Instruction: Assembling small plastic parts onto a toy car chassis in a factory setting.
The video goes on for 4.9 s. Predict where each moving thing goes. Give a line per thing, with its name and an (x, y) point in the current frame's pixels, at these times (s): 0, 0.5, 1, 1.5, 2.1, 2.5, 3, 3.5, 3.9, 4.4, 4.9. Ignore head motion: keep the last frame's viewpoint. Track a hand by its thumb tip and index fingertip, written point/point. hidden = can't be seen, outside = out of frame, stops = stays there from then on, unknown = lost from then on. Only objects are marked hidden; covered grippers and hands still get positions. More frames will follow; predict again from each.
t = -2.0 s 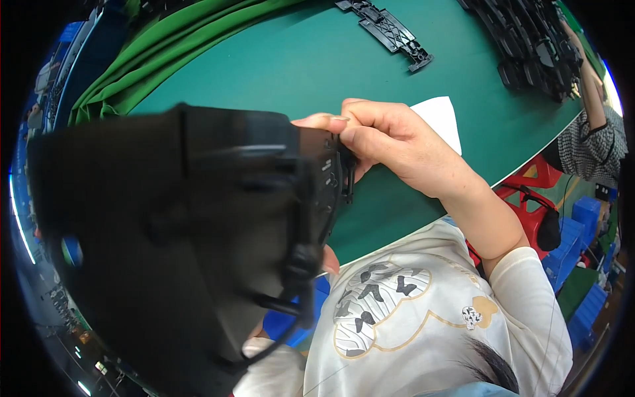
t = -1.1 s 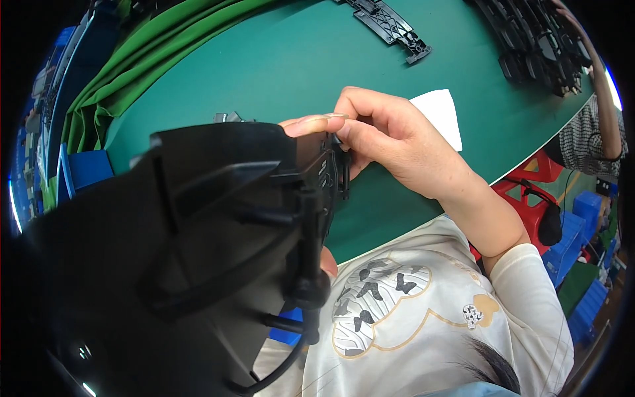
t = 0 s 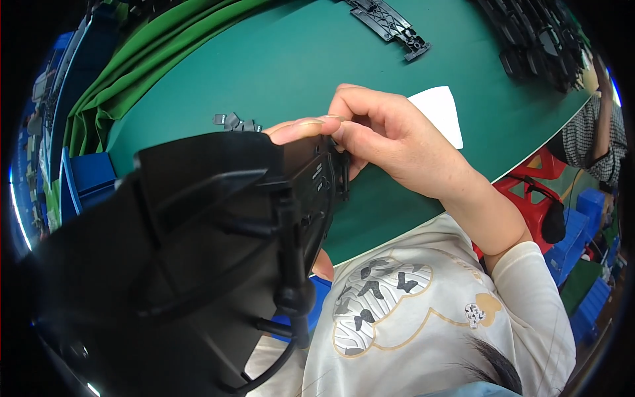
black toy car chassis: (223, 248) (258, 259) (162, 153) (130, 156) (120, 197) (141, 165) (220, 147) (216, 142) (211, 149) (215, 147) (219, 145)
small black plastic mud flap: (334, 142) (345, 130) (291, 129) (227, 133) (204, 178) (238, 127) (308, 107) (305, 108) (299, 117) (303, 115) (304, 113)
small black plastic mud flap: hidden hidden hidden hidden hidden (332, 109) (441, 131) (422, 122) (423, 120) (425, 117) (422, 126)
left hand: (346, 249)/(302, 124) (353, 286)/(298, 127) (137, 215)/(165, 94) (115, 234)/(152, 100) (183, 317)/(190, 95) (192, 266)/(181, 81) (239, 210)/(230, 81) (221, 205)/(227, 81) (228, 214)/(228, 86) (234, 212)/(228, 86) (232, 206)/(225, 83)
right hand: (335, 134)/(343, 145) (353, 118)/(349, 130) (362, 181)/(366, 166) (296, 158)/(278, 144) (303, 160)/(281, 153) (340, 113)/(335, 105) (448, 128)/(440, 118) (437, 124)/(440, 120) (432, 132)/(429, 123) (440, 125)/(438, 117) (439, 129)/(443, 125)

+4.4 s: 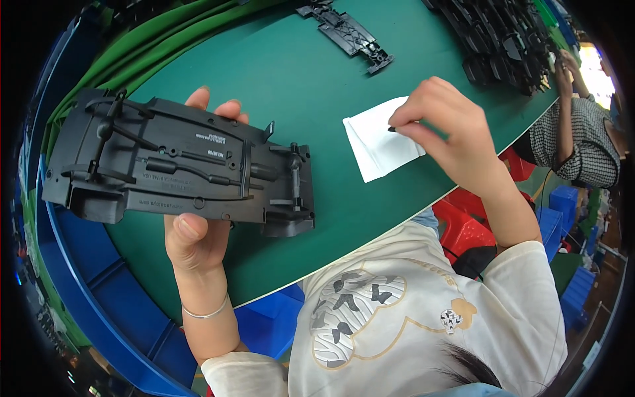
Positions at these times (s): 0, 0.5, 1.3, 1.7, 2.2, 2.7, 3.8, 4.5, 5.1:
black toy car chassis: (183, 162) (187, 160) (186, 161) (186, 161) (174, 190) (189, 192) hidden (188, 213) (188, 230)
small black plastic mud flap: (270, 129) (271, 127) (272, 128) (273, 128) (264, 126) (293, 126) hidden (295, 126) (293, 132)
small black plastic mud flap: (392, 129) (389, 138) (378, 145) (418, 126) (416, 139) (351, 195) (330, 209) (328, 208) (320, 213)
right hand: (407, 136)/(405, 128) (406, 141)/(410, 136) (396, 148)/(398, 143) (419, 131)/(417, 118) (430, 138)/(419, 127) (361, 206)/(360, 206) (354, 226)/(344, 221) (356, 227)/(344, 218) (341, 224)/(329, 220)

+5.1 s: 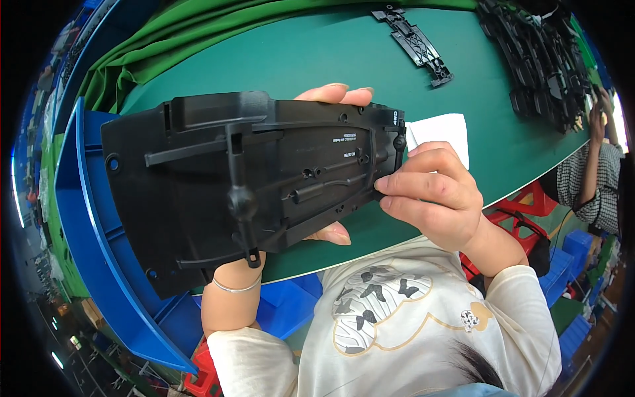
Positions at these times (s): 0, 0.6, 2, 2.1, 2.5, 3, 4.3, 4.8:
black toy car chassis: (273, 179) (294, 200) (287, 200) (287, 200) (286, 200) (285, 200) (281, 122) (306, 134)
small black plastic mud flap: (392, 118) (384, 94) (376, 94) (375, 93) (375, 93) (374, 92) (352, 85) hidden
small black plastic mud flap: (379, 195) (386, 173) (377, 172) (377, 172) (377, 172) (376, 172) (333, 162) hidden
left hand: (356, 263)/(340, 85) (372, 244)/(337, 87) unknown
right hand: (393, 209)/(388, 201) (393, 180)/(400, 179) (382, 173)/(392, 174) (382, 173)/(392, 174) unknown

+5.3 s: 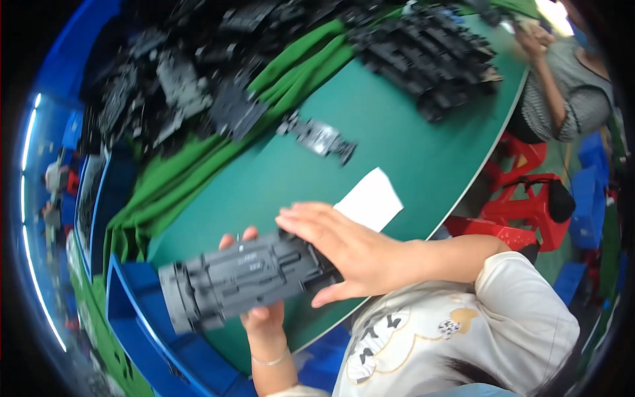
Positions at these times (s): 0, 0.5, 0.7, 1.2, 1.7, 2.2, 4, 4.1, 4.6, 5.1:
black toy car chassis: (248, 278) (434, 23) (442, 25) (411, 56) stops
black toy car chassis: (236, 107) (236, 107) (236, 107) (236, 107) (253, 28) (238, 247) (184, 273) (186, 260) (200, 252) (259, 233)
left hand: (262, 315)/(224, 236) (307, 316)/(268, 231) (302, 305)/(280, 230) (293, 286)/(288, 227) (281, 273)/(294, 236) (215, 267)/(232, 222) (189, 269)/(185, 245) (187, 265)/(182, 250) (195, 262)/(193, 245) (277, 266)/(263, 234)
right hand: (321, 302)/(283, 217) (450, 82)/(483, 35) (454, 61)/(485, 18) (322, 112)/(295, 67) (307, 17)/(289, 4) (327, 267)/(297, 272) (273, 248)/(266, 242) (270, 231)/(264, 225) (268, 230)/(261, 224) (360, 190)/(359, 183)

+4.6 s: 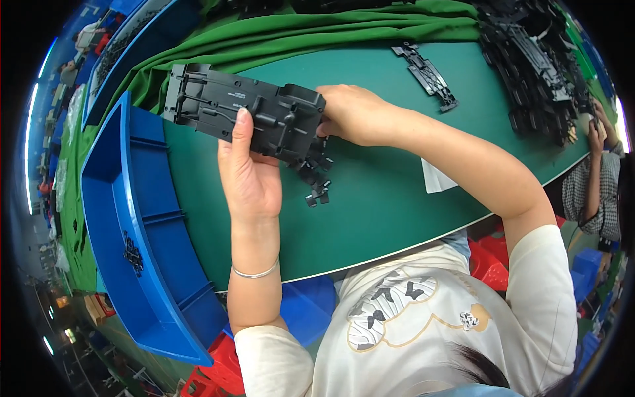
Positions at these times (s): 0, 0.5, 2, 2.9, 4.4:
black toy car chassis: (245, 111) (339, 117) hidden (344, 116) (344, 117)
small black plastic mud flap: hidden (447, 135) hidden (462, 183) (468, 150)
left hand: (240, 113)/(244, 97) (349, 158)/(337, 121) unknown
right hand: (325, 130)/(321, 120) (451, 135)/(451, 129) (454, 167)/(452, 160) (466, 187)/(471, 184) (472, 151)/(469, 142)

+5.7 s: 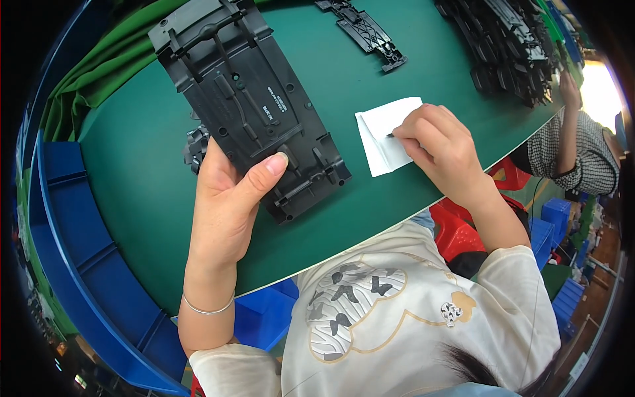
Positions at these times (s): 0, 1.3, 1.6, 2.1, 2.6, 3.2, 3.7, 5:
black toy car chassis: (250, 109) (236, 102) (237, 101) (235, 89) (210, 118) (219, 104) (206, 87) (205, 97)
small black plastic mud flap: (391, 135) (337, 137) (335, 137) (340, 136) hidden hidden (356, 133) (326, 130)
left hand: (283, 158)/(264, 113) (301, 177)/(280, 146) (302, 177)/(283, 146) (312, 187)/(305, 169) (311, 184)/(313, 160) (304, 177)/(304, 152) (278, 160)/(246, 116) (296, 176)/(293, 163)
right hand: (410, 136)/(409, 132) (355, 153)/(356, 141) (355, 155)/(354, 143) (353, 162)/(351, 144) (349, 132)/(340, 159) (347, 139)/(346, 164) (365, 144)/(368, 127) (344, 150)/(340, 131)

